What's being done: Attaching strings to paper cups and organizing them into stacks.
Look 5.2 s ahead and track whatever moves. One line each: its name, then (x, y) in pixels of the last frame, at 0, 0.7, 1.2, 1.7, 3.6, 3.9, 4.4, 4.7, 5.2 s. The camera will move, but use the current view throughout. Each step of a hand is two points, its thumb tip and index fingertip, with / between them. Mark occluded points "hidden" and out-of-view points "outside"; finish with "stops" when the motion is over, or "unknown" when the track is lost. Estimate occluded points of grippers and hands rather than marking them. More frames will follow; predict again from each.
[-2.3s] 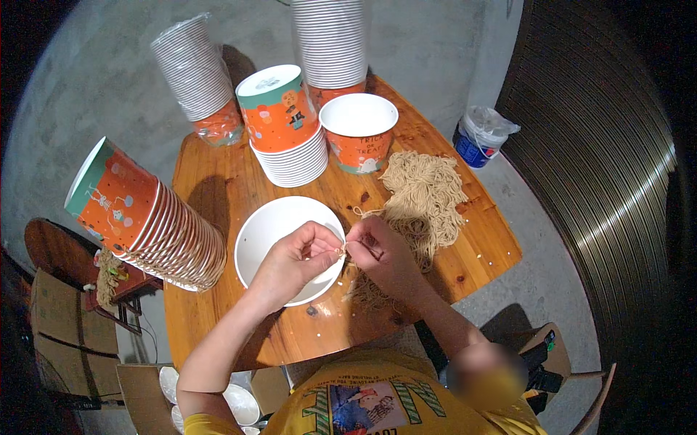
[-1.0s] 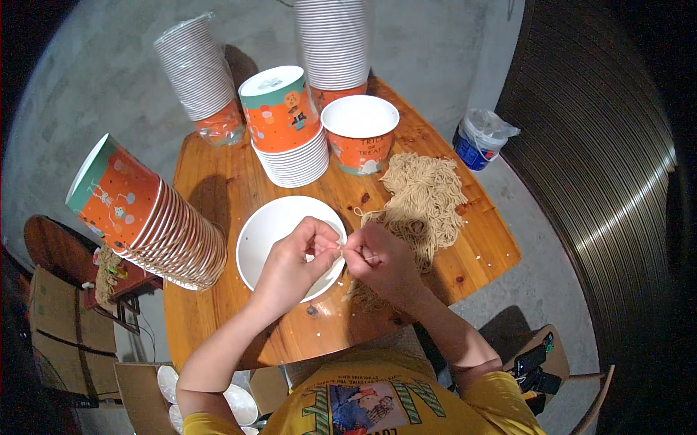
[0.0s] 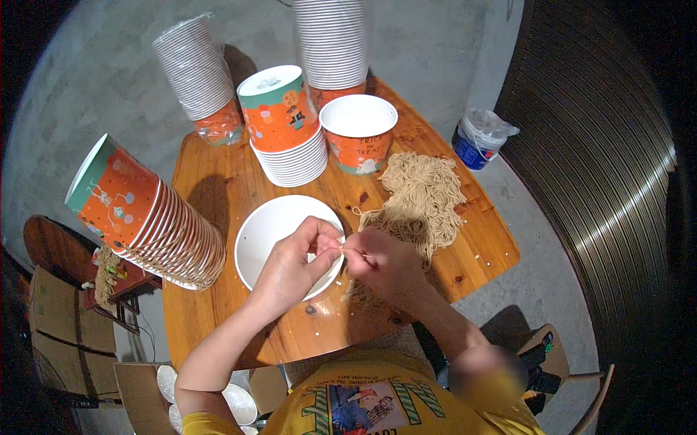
orange Halloween paper cup: (285, 245) (287, 243) (288, 244) (289, 243) (319, 228) (318, 225) (319, 218) (322, 217) (317, 214)
piece of tan twine: (342, 248) (346, 251) (344, 254) (347, 262) (319, 297) (316, 295) (309, 293) (315, 287) (356, 263)
left hand: (335, 250)/(332, 240) (339, 257)/(336, 245) (333, 253)/(332, 246) (331, 249)/(331, 248) (309, 277)/(320, 277) (308, 278)/(320, 277) (301, 276)/(304, 269) (290, 293)/(289, 286) (336, 268)/(325, 253)
right hand: (350, 253)/(353, 250) (355, 249)/(356, 255) (354, 252)/(357, 256) (355, 265)/(352, 276) (330, 321)/(332, 318) (328, 317)/(332, 313) (320, 327)/(323, 323) (332, 375)/(322, 363) (415, 290)/(396, 325)

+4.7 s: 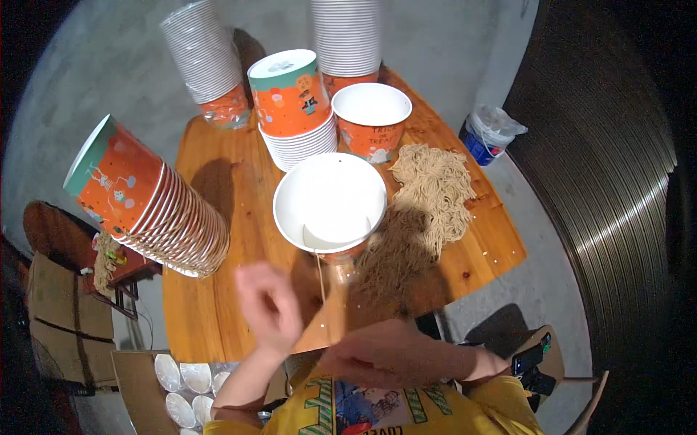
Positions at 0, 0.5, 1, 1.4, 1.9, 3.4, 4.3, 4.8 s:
orange Halloween paper cup: (330, 208) (324, 204) (297, 226) (296, 225) (296, 225) (298, 220) stops
piece of tan twine: (321, 281) (367, 257) (341, 210) (355, 212) (359, 214) (350, 208) (341, 231) (321, 206)
left hand: (295, 286)/(293, 279) (343, 261)/(332, 245) (253, 238)/(249, 235) (348, 293)/(346, 286) (341, 294)/(332, 288) (321, 255)/(324, 247) (334, 237)/(335, 236) (341, 245)/(343, 248)
right hand: (338, 373)/(328, 360) (437, 291)/(411, 325) (375, 198)/(372, 217) (385, 208)/(380, 225) (356, 291)/(355, 274) (340, 264)/(350, 263) (352, 240)/(349, 231) (354, 221)/(351, 214)

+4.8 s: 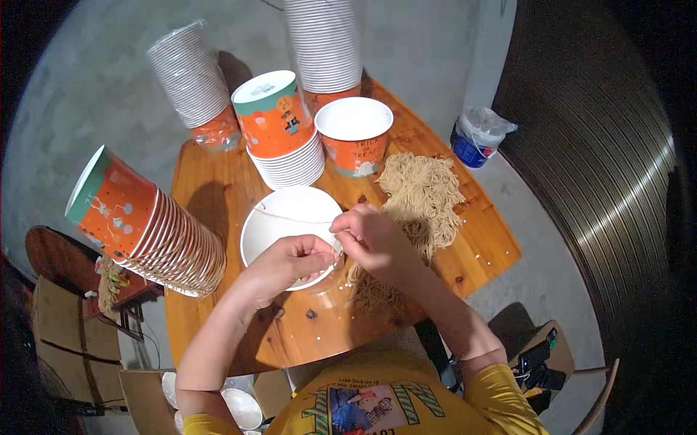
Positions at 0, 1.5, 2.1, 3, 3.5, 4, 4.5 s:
piece of tan twine: (310, 222) (340, 257) (336, 257) (335, 246) (336, 256) stops
right hand: (343, 234)/(339, 228) (345, 263)/(349, 261) (344, 269)/(349, 266) (344, 267)/(347, 265) stops

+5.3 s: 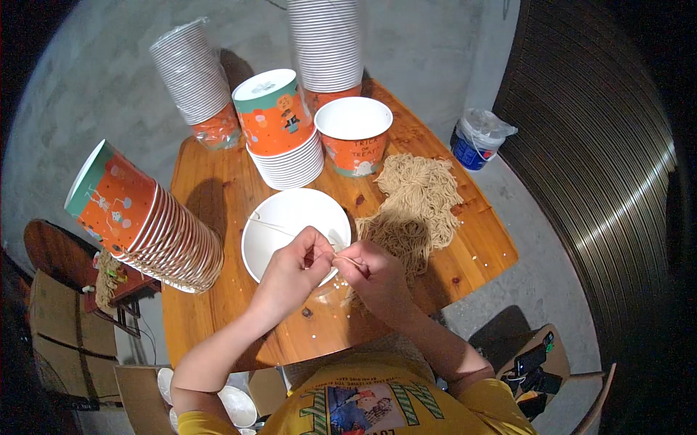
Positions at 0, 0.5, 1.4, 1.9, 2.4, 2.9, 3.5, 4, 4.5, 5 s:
left hand: (328, 258)/(324, 258) (331, 256)/(324, 256) (330, 254)/(326, 254) (328, 254)/(322, 241) (330, 253)/(322, 238) (331, 252)/(323, 235) (332, 253)/(323, 237) (332, 253)/(325, 236) (330, 253)/(327, 235) (334, 260)/(333, 240)
right hand: (339, 264)/(345, 261) (339, 264)/(345, 262) (339, 265)/(344, 261) (344, 257)/(348, 256) (346, 255)/(348, 252) (349, 257)/(350, 252) (348, 259)/(352, 248) (349, 258)/(350, 248) (350, 260)/(352, 253) (351, 261)/(353, 258)

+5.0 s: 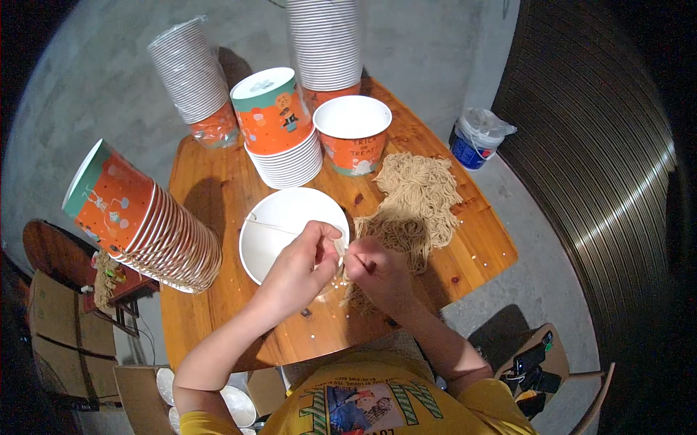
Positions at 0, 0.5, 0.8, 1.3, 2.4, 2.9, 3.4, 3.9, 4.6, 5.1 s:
orange Halloween paper cup: (292, 234) (294, 232) (291, 231) (289, 235) (321, 216) (322, 214) (324, 212) (127, 145) (70, 173) (90, 185)
piece of tan twine: (340, 250) (340, 258) (336, 261) (327, 257) (332, 269) (328, 256) (351, 201) (240, 212) (96, 233) (139, 182)
left hand: (334, 260)/(333, 239) (331, 254)/(328, 249) (329, 252)/(325, 248) (304, 281)/(302, 274) (310, 264)/(317, 265) (306, 264)/(313, 264) (280, 259)/(275, 233) (115, 330)/(22, 192) (50, 169)/(25, 149) (65, 182)/(44, 159)
right hand: (351, 260)/(353, 257) (348, 271)/(352, 268) (343, 276)/(345, 275) (339, 293)/(344, 287) (338, 325)/(332, 321) (335, 321)/(327, 318) (371, 232)/(366, 223) (232, 103)/(226, 113) (138, 123)/(130, 128) (152, 151)/(139, 154)

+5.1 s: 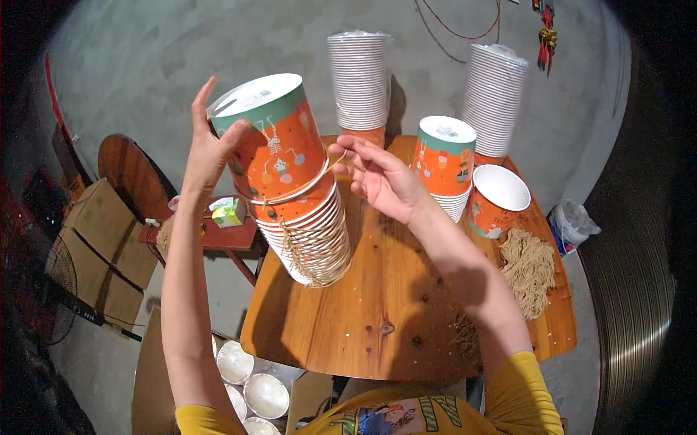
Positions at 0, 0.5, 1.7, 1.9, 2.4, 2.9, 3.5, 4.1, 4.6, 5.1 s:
orange Halloween paper cup: (272, 139) (273, 151) (278, 155) stops
orange Halloween paper cup: (498, 200) (498, 200) (485, 236) (454, 250) (439, 259) (436, 257) stops
piece of tan twine: (332, 165) (322, 187) hidden hidden hidden hidden hidden hidden hidden hidden
piece of tan twine: hidden hidden hidden hidden hidden hidden (430, 354) (439, 338) (431, 325) (444, 298)
left hand: (249, 119)/(213, 80) (258, 130)/(220, 94) (445, 259)/(467, 234) (428, 277)/(443, 271) (400, 297)/(421, 287) (451, 338)/(472, 317) (414, 348)/(416, 348) (426, 343)/(428, 341) (421, 325)/(423, 319) (423, 295)/(426, 287)
right hand: (362, 146)/(342, 140) (349, 166)/(334, 164) (507, 263)/(507, 259) (485, 276)/(485, 271) (512, 287)/(510, 284) (496, 327)/(499, 321) (451, 350)/(455, 344) (451, 340)/(455, 334) (437, 330)/(441, 326) (445, 310)/(452, 310)

